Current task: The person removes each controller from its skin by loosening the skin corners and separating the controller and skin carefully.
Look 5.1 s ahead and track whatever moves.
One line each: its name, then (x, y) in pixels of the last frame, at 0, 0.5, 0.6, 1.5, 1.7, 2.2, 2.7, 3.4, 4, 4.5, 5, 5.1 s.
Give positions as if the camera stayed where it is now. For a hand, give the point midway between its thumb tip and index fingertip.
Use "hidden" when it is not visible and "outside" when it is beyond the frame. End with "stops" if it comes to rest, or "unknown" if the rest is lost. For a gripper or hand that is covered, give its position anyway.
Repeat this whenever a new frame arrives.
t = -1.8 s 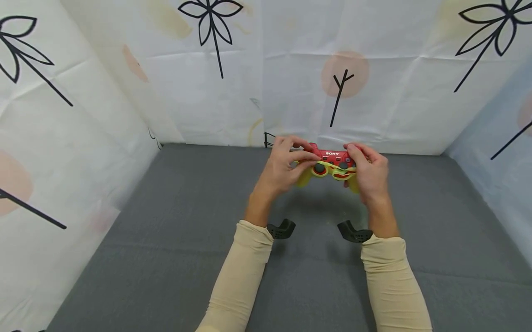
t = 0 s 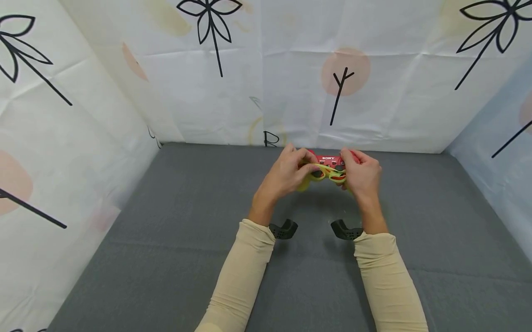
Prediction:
red game controller: (331, 165) (330, 161) (333, 160) (347, 151) (348, 152) (342, 149) (347, 150) (348, 156) (339, 153) (309, 143) stops
yellow-green silicone controller skin: (329, 172) (329, 170) (331, 171) (345, 168) (345, 166) (339, 164) (342, 164) (343, 169) (337, 166) (308, 154) stops
left hand: (317, 168) (317, 167) (318, 170) (333, 163) (333, 160) (324, 154) (320, 156) (317, 171) (308, 172) (277, 163) (275, 161) (277, 157)
right hand: (341, 151) (344, 149) (348, 149) (371, 145) (370, 144) (366, 140) (370, 138) (366, 145) (362, 141) (331, 156) (334, 156) (335, 157)

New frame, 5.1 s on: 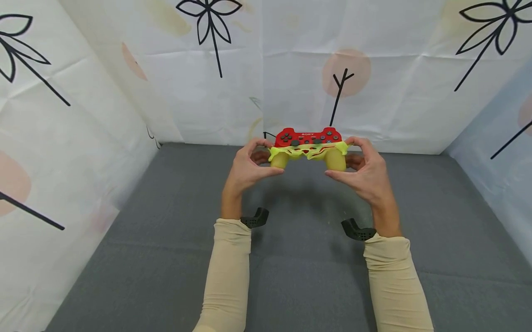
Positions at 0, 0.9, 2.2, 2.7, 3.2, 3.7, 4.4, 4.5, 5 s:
red game controller: (308, 140) (308, 155) (303, 171) stops
yellow-green silicone controller skin: (308, 151) (309, 165) (304, 179) (303, 178) (303, 178) (302, 177) (303, 179) stops
left hand: (276, 158) (279, 174) (281, 186) stops
right hand: (335, 158) (331, 174) (322, 187) (324, 186) (324, 182) (323, 184) stops

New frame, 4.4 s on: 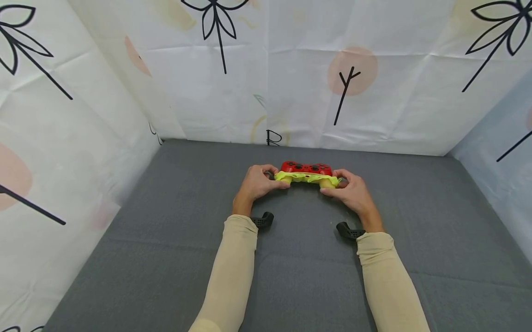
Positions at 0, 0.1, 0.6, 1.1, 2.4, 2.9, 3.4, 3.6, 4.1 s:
left hand: (283, 181) (283, 181) (283, 182) (283, 183) (282, 183) (281, 184) (286, 177) (289, 174) (291, 169)
right hand: (325, 183) (325, 184) (327, 186) (327, 187) (325, 187) (323, 188) (327, 177) (325, 172) (323, 169)

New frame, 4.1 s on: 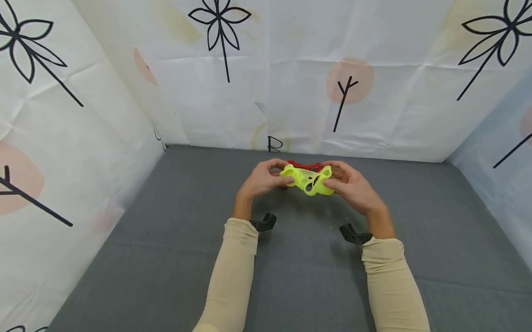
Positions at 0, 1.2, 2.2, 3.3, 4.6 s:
yellow-green silicone controller skin: (308, 180) (307, 183) (304, 181) (301, 174) (304, 200)
left hand: (291, 174) (286, 170) (287, 165) (281, 157) (288, 186)
right hand: (322, 174) (324, 176) (323, 177) (329, 183) (322, 197)

